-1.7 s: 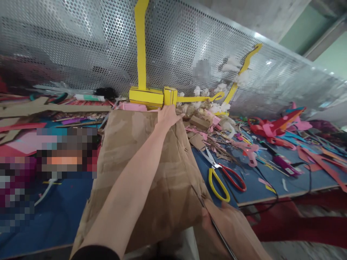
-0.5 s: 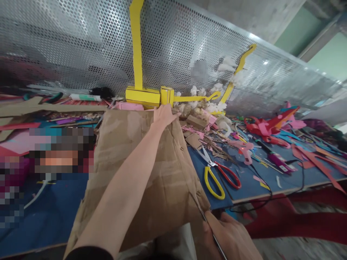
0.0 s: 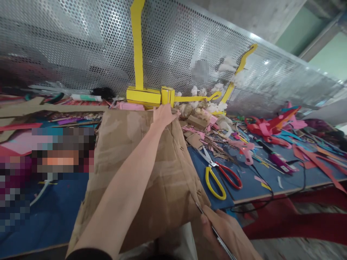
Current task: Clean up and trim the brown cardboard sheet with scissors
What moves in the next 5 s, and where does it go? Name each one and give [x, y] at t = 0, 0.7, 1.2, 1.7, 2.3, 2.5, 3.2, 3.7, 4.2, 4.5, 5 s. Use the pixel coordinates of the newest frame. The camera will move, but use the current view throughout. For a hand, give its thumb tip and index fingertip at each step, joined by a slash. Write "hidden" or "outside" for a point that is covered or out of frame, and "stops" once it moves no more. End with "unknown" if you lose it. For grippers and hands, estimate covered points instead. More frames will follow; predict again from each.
brown cardboard sheet: [141, 177] [141, 178] [141, 176] [140, 177] [140, 177] [140, 176] [139, 176] [137, 170] [137, 156] [140, 166] [140, 167]
slim metal craft knife: [217, 235] [217, 220] [216, 222] [212, 226] [212, 230] [212, 232] [212, 233] [210, 230] [209, 220] [206, 216] [209, 221]
left hand: [180, 112]/[172, 111] [180, 114]/[175, 112] [180, 114]/[175, 111] [180, 114]/[173, 111] [180, 114]/[173, 112] [180, 113]/[173, 111] [180, 113]/[172, 111] [182, 103]/[172, 101] [181, 90]/[171, 86] [179, 104]/[170, 102] [178, 106]/[170, 105]
right hand: [203, 215]/[201, 225] [208, 209]/[209, 223] [205, 208]/[206, 222] [202, 207]/[201, 215] [202, 211]/[202, 220] [202, 212]/[201, 221] [202, 218]/[204, 230] [203, 215]/[203, 225] [199, 203]/[201, 214] [201, 205]/[199, 213] [205, 214]/[206, 224]

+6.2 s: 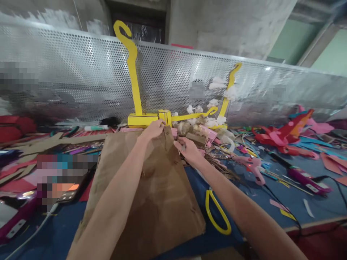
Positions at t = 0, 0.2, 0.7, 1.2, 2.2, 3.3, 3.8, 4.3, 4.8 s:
brown cardboard sheet: [141, 189] [140, 189] [140, 192] [140, 191] [136, 191] [134, 188] [131, 191] stops
slim metal craft knife: [183, 144] [183, 146] [182, 150] [182, 161] [204, 176] [316, 206] [234, 191] [216, 160] hidden
long brown cardboard strip: [176, 160] [176, 158] [174, 146] [170, 147] [176, 151] [269, 138] [214, 160] [200, 148] [214, 162]
left hand: [167, 127]/[166, 125] [164, 125]/[166, 125] [163, 131]/[161, 127] [164, 132]/[161, 129] [162, 134]/[161, 130] [163, 134]/[160, 130] [163, 133]/[161, 130] [157, 90]/[161, 92] [128, 152]/[123, 149]
right hand: [174, 142]/[175, 141] [168, 137]/[169, 144] [179, 136]/[179, 143] [169, 158]/[173, 159] [184, 168]/[187, 171] [259, 176]/[254, 187] [221, 175]/[227, 182] [218, 155]/[213, 145] [211, 166]/[206, 161]

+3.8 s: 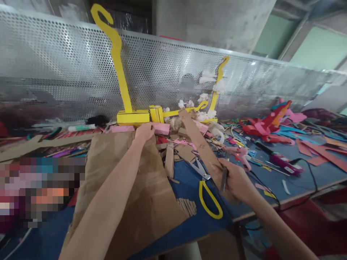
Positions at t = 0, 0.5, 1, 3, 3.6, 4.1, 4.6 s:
brown cardboard sheet: [126, 189] [123, 191] [123, 191] [117, 162] [109, 107] [116, 108] [117, 111]
slim metal craft knife: [224, 179] [207, 152] hidden hidden hidden hidden hidden
long brown cardboard strip: [205, 152] [192, 142] [204, 153] stops
red and yellow handled scissors: [208, 184] [208, 184] [208, 184] [213, 241] [191, 163] [177, 160] [180, 159]
left hand: [155, 130]/[153, 126] [145, 83]/[150, 85] [116, 150]/[111, 148] [74, 206]/[66, 189] [90, 142]/[80, 132] [99, 139]/[88, 126] [102, 144]/[90, 129]
right hand: [213, 166]/[218, 172] [210, 147]/[204, 138] [203, 158]/[198, 154] [208, 236]/[195, 252] [184, 156]/[176, 167] [169, 155]/[173, 167] [174, 154]/[168, 160]

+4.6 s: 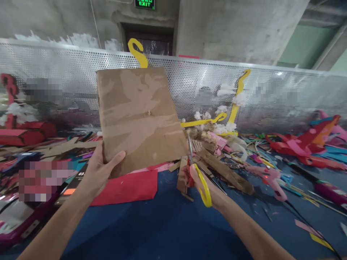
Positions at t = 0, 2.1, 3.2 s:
brown cardboard sheet: [140, 121] [142, 133] [147, 140]
left hand: [125, 150]/[116, 135] [124, 156]/[119, 139] [126, 159]/[123, 141]
right hand: [189, 167]/[183, 172] [195, 164]/[189, 184] [197, 164]/[188, 187]

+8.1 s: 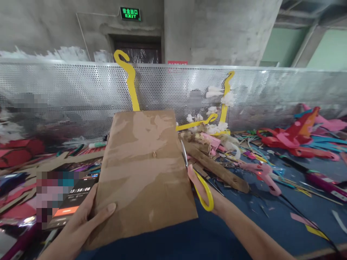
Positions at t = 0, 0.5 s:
right hand: [189, 167]/[177, 169] [183, 170]/[181, 186]

